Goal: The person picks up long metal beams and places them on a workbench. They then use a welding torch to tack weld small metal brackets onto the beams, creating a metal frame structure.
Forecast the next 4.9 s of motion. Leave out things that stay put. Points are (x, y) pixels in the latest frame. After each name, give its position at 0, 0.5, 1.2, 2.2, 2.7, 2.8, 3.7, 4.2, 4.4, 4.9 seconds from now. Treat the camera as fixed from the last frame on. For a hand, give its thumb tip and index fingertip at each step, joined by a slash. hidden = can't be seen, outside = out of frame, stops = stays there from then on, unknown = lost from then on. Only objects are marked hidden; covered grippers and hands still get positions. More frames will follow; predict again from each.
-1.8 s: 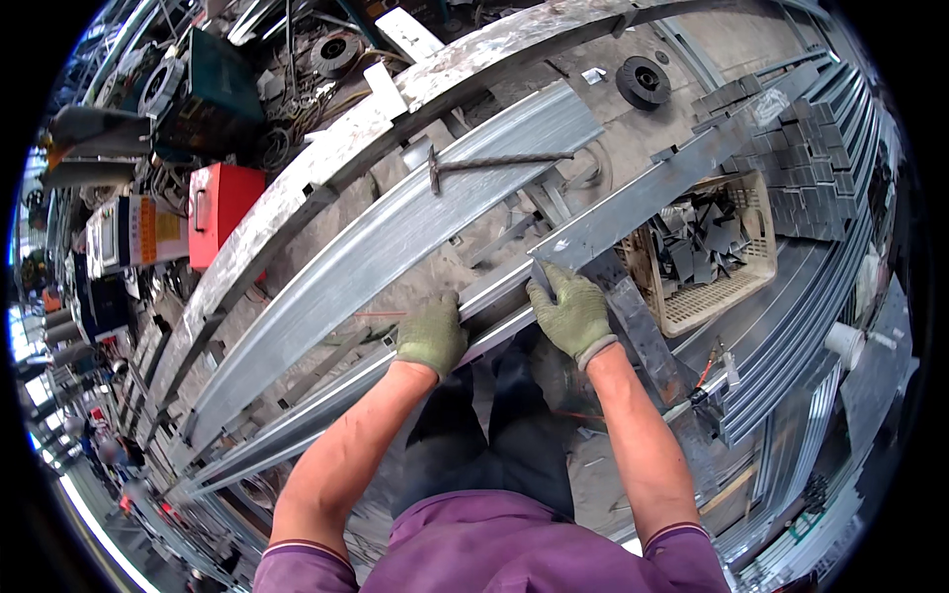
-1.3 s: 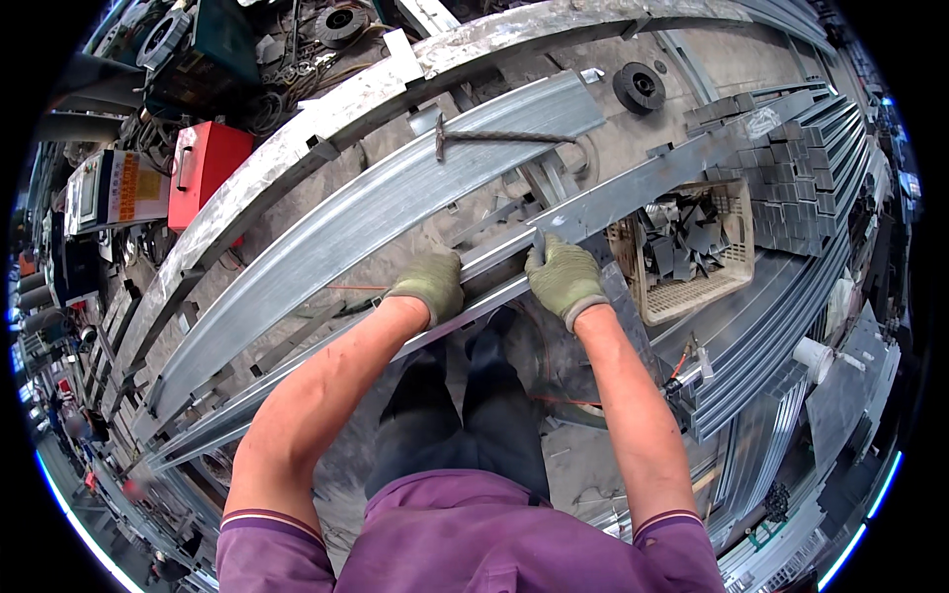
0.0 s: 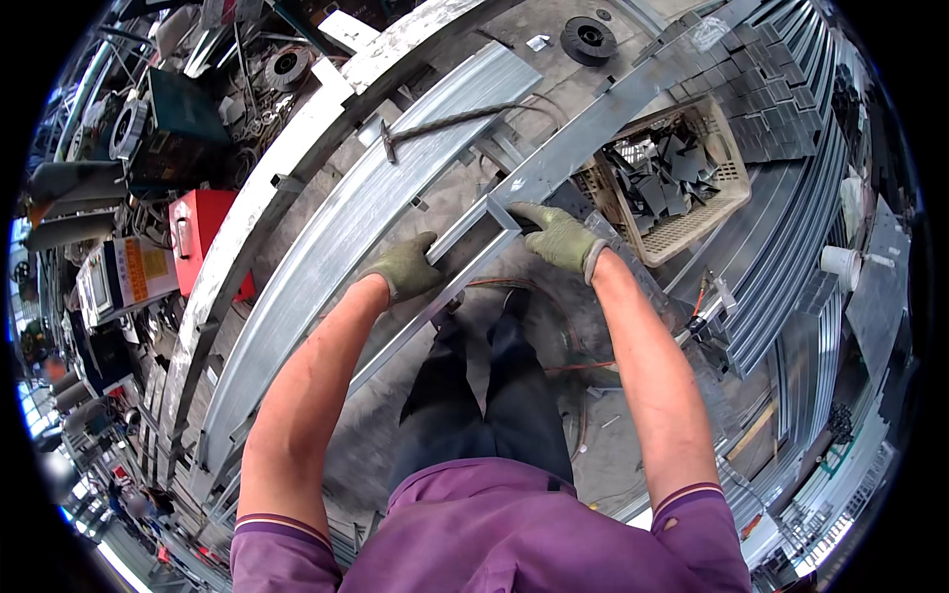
left hand: (438, 272)/(438, 254) (438, 270)/(441, 252) (441, 277)/(438, 257) (425, 320)/(413, 294) (417, 312)/(414, 293) (415, 312)/(413, 293) (412, 298)/(388, 262) (441, 269)/(426, 252) (442, 268)/(432, 256) (507, 262)/(489, 208)
right hand: (529, 242)/(507, 209) (496, 226)/(509, 202) (505, 227)/(522, 222) (515, 239)/(532, 232) (511, 233)/(524, 228) (512, 232)/(523, 228) (514, 248)/(505, 212) (525, 242)/(513, 221) (524, 241)/(518, 224) (521, 250)/(519, 227)

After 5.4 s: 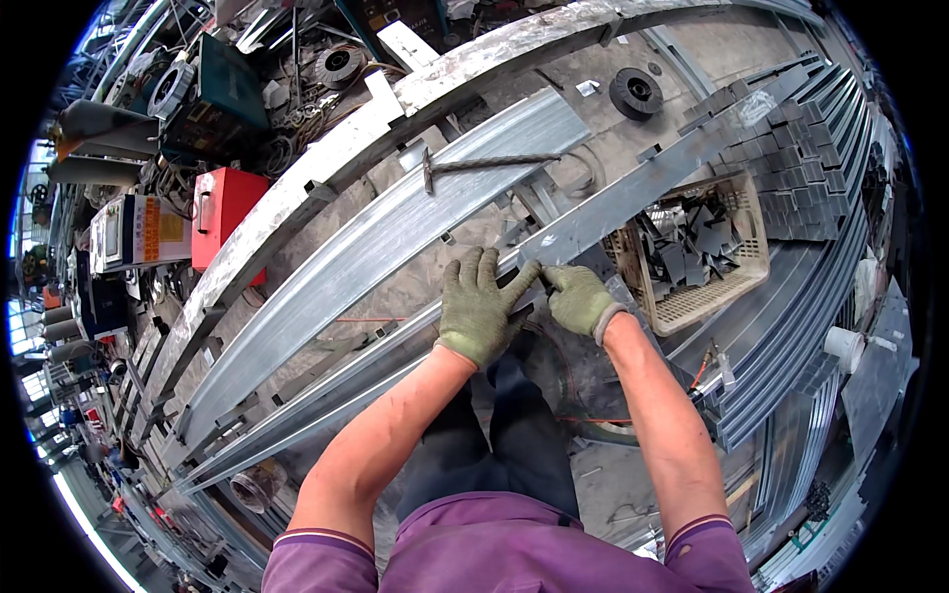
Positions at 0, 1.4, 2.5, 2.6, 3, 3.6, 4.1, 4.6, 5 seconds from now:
silver handheld welding torch: (724, 366) (712, 380) (771, 417) (769, 411) (616, 382) (536, 353) (589, 315) (580, 265) (581, 269)
left hand: (527, 310)/(535, 260) (497, 303)/(511, 260) (515, 303)/(529, 257) (522, 302)/(535, 257) (530, 307)/(541, 257) (529, 303)/(545, 262) (529, 317)/(543, 264) (521, 299)/(543, 265) (516, 285)/(536, 247)
right hand: (555, 289)/(536, 272) (693, 394)/(687, 397) (738, 418)/(742, 413) (734, 417)/(743, 410) (581, 417)/(599, 398) (521, 390)/(538, 375) (561, 344)/(572, 337) (546, 287)/(563, 283) (549, 285)/(561, 285)

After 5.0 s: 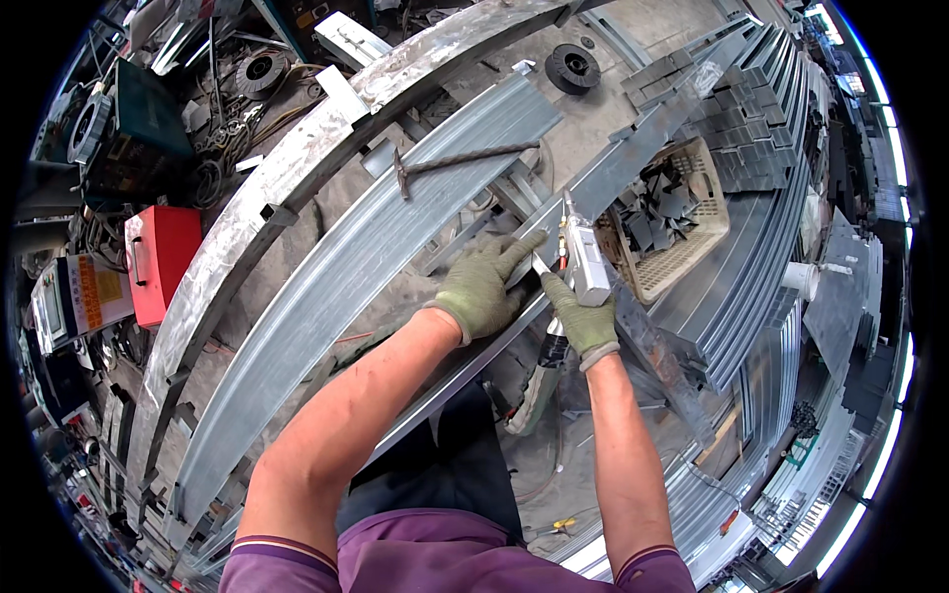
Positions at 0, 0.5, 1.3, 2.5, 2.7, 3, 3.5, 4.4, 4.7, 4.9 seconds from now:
silver handheld welding torch: (584, 258) (583, 258) (578, 254) (572, 253) (571, 251) (569, 253) (564, 251) (641, 330) (598, 362) (592, 355)
left hand: (520, 286)/(534, 242) (513, 285)/(529, 246) (519, 282)/(529, 249) (536, 267)/(521, 248) (535, 265)/(519, 247) (533, 267)/(518, 242) (508, 316)/(535, 267) (530, 318)/(533, 264) (532, 321)/(530, 269) (533, 320)/(531, 272)
right hand: (548, 279)/(558, 275) (550, 280)/(558, 278) (544, 280)/(555, 268) (538, 282)/(554, 272) (537, 282)/(553, 272) (536, 280)/(551, 272) (535, 285)/(556, 273) (610, 369)/(615, 355) (567, 409)/(574, 388) (560, 401)/(568, 382)

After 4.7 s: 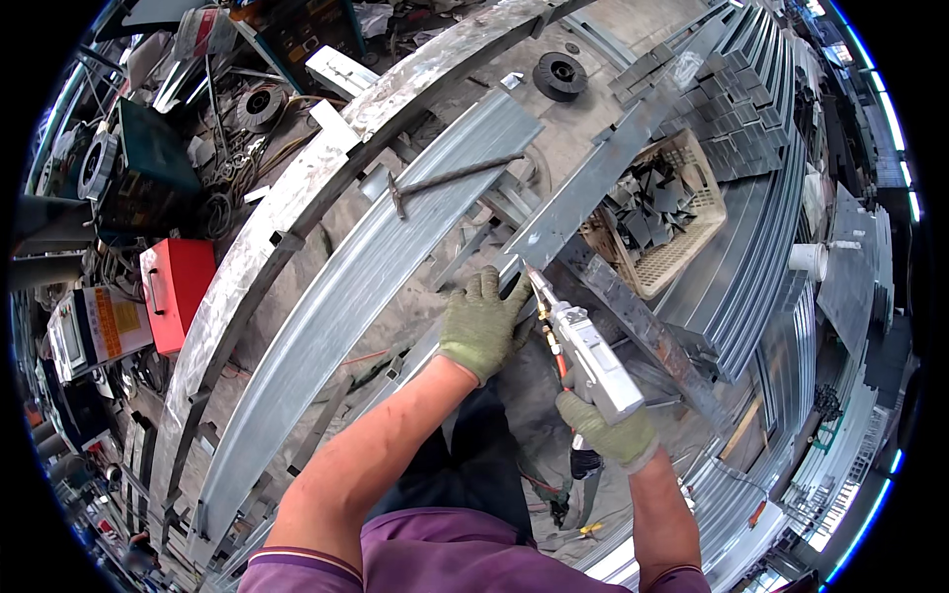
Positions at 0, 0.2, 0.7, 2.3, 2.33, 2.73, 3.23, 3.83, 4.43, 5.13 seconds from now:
silver handheld welding torch: (590, 356) (584, 350) (577, 346) (567, 350) (567, 350) (569, 351) (578, 350) (581, 357) (580, 360) (625, 386)
left hand: (528, 323)/(523, 274) (530, 322)/(524, 277) (527, 323)/(523, 279) (525, 325)/(522, 281) (525, 325)/(522, 281) (519, 314)/(524, 279) (528, 323)/(524, 279) (521, 313)/(527, 288) (521, 318)/(527, 293) (511, 356)/(512, 310)
right hand: (563, 403)/(569, 383) (557, 396)/(563, 377) (550, 392)/(558, 374) (538, 393)/(550, 378) (538, 392)/(550, 378) (540, 392)/(552, 379) (546, 397)/(557, 385) (548, 399)/(560, 388) (548, 403)/(560, 389) (592, 420)/(602, 407)

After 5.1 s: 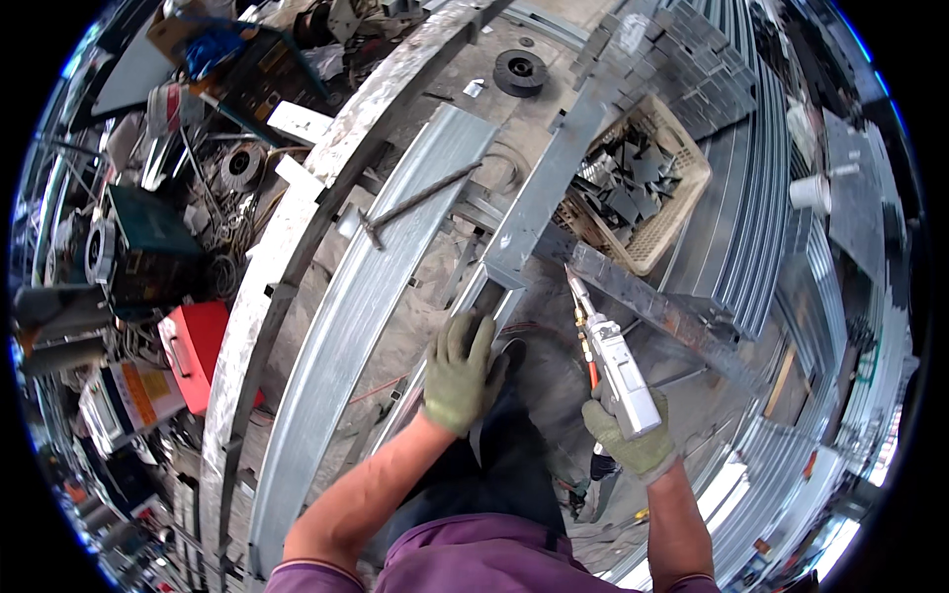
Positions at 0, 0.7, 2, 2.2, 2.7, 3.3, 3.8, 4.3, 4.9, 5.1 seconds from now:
silver handheld welding torch: (618, 371) (640, 377) (639, 248) (619, 244) (601, 247) (598, 248) (600, 248) (605, 248) stops
left hand: (503, 360)/(491, 316) (472, 359)/(455, 338) (492, 351)/(471, 352) (493, 350)/(475, 350) (494, 348)/(476, 349) (495, 348)/(474, 350) (497, 345)/(476, 346) (492, 347)/(475, 347) (501, 341)/(477, 351) (501, 342)/(477, 350)
right hand: (589, 410)/(597, 396) (621, 405)/(626, 387) (672, 267)/(649, 250) (654, 267)/(634, 250) (636, 266)/(624, 249) (636, 266)/(618, 250) (637, 265)/(618, 249) (641, 269)/(626, 249) (648, 269)/(631, 249) (650, 271)/(632, 248)

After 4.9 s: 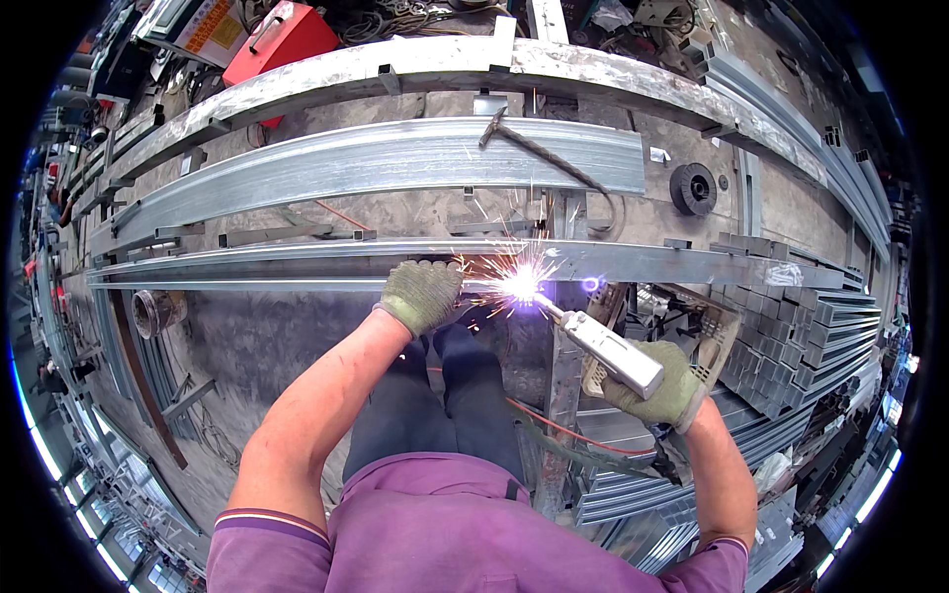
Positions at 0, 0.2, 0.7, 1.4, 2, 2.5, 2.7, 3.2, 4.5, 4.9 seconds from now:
silver handheld welding torch: (605, 348) (605, 350) (592, 382) (429, 365) (205, 283) (129, 312) (157, 316) (185, 288) (247, 174) (247, 171)
left hand: (464, 299)/(443, 283) (463, 300)/(443, 283) (459, 288)/(453, 277) (312, 350)/(313, 340) (264, 415)/(269, 417) (220, 358)/(208, 321) (203, 336)/(202, 310) (203, 334)/(197, 330) (280, 258)/(278, 264) (267, 257)/(265, 266)
right hand: (606, 392)/(614, 367) (606, 394)/(615, 368) (584, 417)/(593, 401) (400, 390)/(419, 368) (212, 315)/(214, 297) (133, 329)/(130, 303) (144, 343)/(142, 312) (257, 420)/(278, 408) (654, 345)/(674, 339) (673, 341)/(686, 351)

